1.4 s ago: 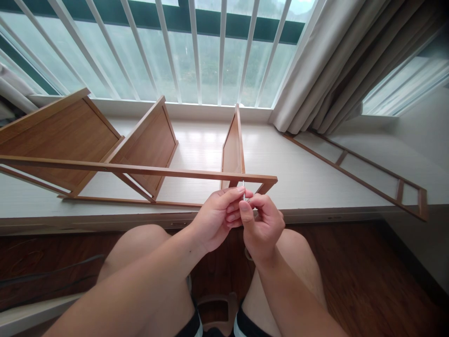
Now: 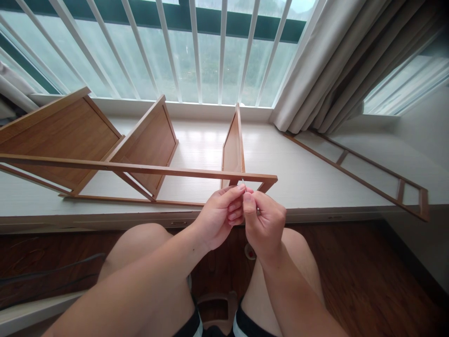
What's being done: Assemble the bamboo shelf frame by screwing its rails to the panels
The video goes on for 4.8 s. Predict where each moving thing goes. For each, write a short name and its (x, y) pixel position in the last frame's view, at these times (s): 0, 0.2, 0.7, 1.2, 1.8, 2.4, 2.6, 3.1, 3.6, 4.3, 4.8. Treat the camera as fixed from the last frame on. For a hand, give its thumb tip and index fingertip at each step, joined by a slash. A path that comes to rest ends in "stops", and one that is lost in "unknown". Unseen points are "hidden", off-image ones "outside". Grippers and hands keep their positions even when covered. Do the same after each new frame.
right hand: (244, 200)/(243, 215) (244, 200)/(243, 215) (253, 195)/(247, 217) (244, 199)/(240, 216) (237, 201)/(239, 210) (236, 199)/(238, 210) (235, 199)/(238, 211) (240, 197)/(237, 212) (242, 197)/(241, 218) (238, 198)/(239, 219) (245, 196)/(240, 218)

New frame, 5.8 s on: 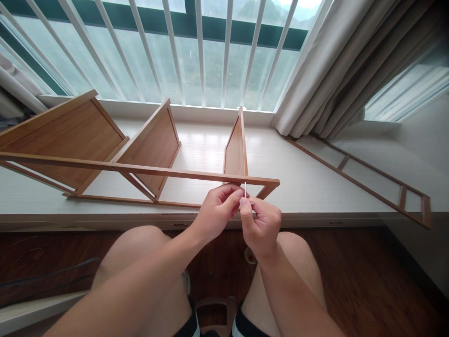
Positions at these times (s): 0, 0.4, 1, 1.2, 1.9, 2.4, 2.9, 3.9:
small metal hex key: (246, 192) (246, 192) (252, 196) (285, 195) hidden hidden hidden hidden
left hand: (246, 192)/(247, 201) (243, 201)/(245, 201) (244, 201)/(237, 213) (236, 204)/(223, 207) (225, 203)/(231, 200) (227, 200)/(230, 202) (229, 207)/(234, 207) (233, 209)/(237, 209)
right hand: (243, 203)/(242, 219) (243, 202)/(245, 223) (254, 210)/(254, 228) (291, 206)/(280, 218) (268, 193)/(265, 202) (267, 190)/(261, 202) stops

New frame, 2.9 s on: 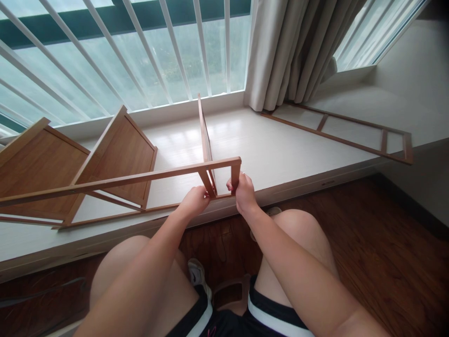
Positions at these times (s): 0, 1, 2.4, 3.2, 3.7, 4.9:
bamboo shelf frame with three panels: (128, 171) (127, 172) (123, 175) (122, 175) (123, 177) (116, 179)
small metal hex key: hidden hidden (224, 181) (226, 178) hidden (247, 210)
left hand: (210, 197)/(217, 196) (214, 199)/(219, 197) (211, 200)/(214, 200) (212, 201)/(214, 200) (209, 202)/(212, 201) (193, 245)/(182, 256)
right hand: (239, 173)/(234, 184) (239, 173)/(233, 185) (224, 183)/(229, 186) (227, 182)/(230, 184) (234, 176)/(229, 183) (249, 213)/(250, 219)

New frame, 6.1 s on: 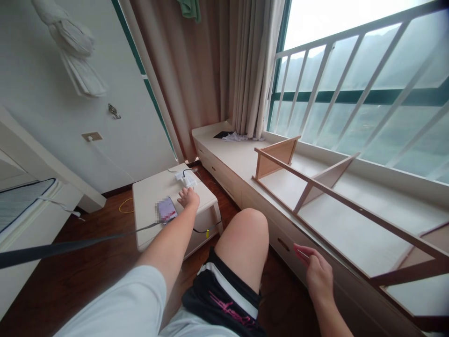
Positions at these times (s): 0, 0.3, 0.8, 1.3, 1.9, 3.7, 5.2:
bamboo shelf frame with three panels: (321, 183) (321, 183) (321, 183) (321, 183) (321, 183) (335, 185) (364, 174)
small metal hex key: (304, 255) (315, 267) (323, 284) (335, 295) hidden outside hidden
small metal screw: hidden hidden hidden (231, 188) (369, 276) hidden hidden
left hand: (195, 193)/(194, 191) (194, 193)/(194, 194) (194, 191)/(194, 192) (231, 188)/(232, 187) (379, 284)/(360, 266) (345, 247)/(349, 248) (389, 249)/(394, 251)
right hand: (308, 257)/(299, 249) (320, 270)/(311, 262) (328, 287)/(319, 279) (339, 294)/(330, 287) (377, 300)/(368, 286) outside outside

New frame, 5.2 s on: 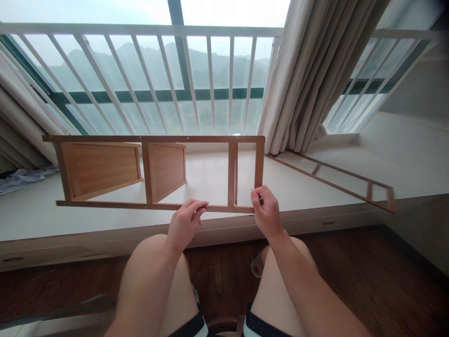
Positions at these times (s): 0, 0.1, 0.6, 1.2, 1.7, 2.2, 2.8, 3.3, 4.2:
bamboo shelf frame with three panels: (163, 170) (162, 165) (159, 150) (151, 156) (153, 158) (156, 161) stops
left hand: (205, 210)/(208, 207) (203, 204)/(208, 200) (200, 180)/(206, 179) (196, 170)/(198, 164) (214, 159)/(208, 151) (231, 164)/(228, 151) stops
right hand: (254, 193)/(253, 200) (256, 185)/(255, 194) (257, 159)/(257, 172) (254, 145)/(252, 157) (247, 138)/(248, 146) (247, 138)/(248, 146) (253, 136)/(253, 146) (239, 142)/(237, 144) (230, 149)/(229, 154)

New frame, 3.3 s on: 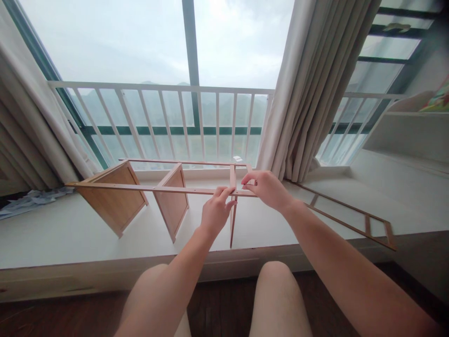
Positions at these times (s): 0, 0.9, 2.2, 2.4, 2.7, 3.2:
left hand: (233, 202)/(235, 190) (235, 202)/(234, 190) (236, 201)/(235, 188) (236, 201)/(235, 188) (236, 201)/(235, 188) (228, 249)/(231, 254)
right hand: (245, 185)/(243, 186) (238, 191)/(235, 193) (248, 195)/(235, 185) (252, 198)/(241, 187) (252, 235)/(241, 229) (232, 314)/(226, 316)

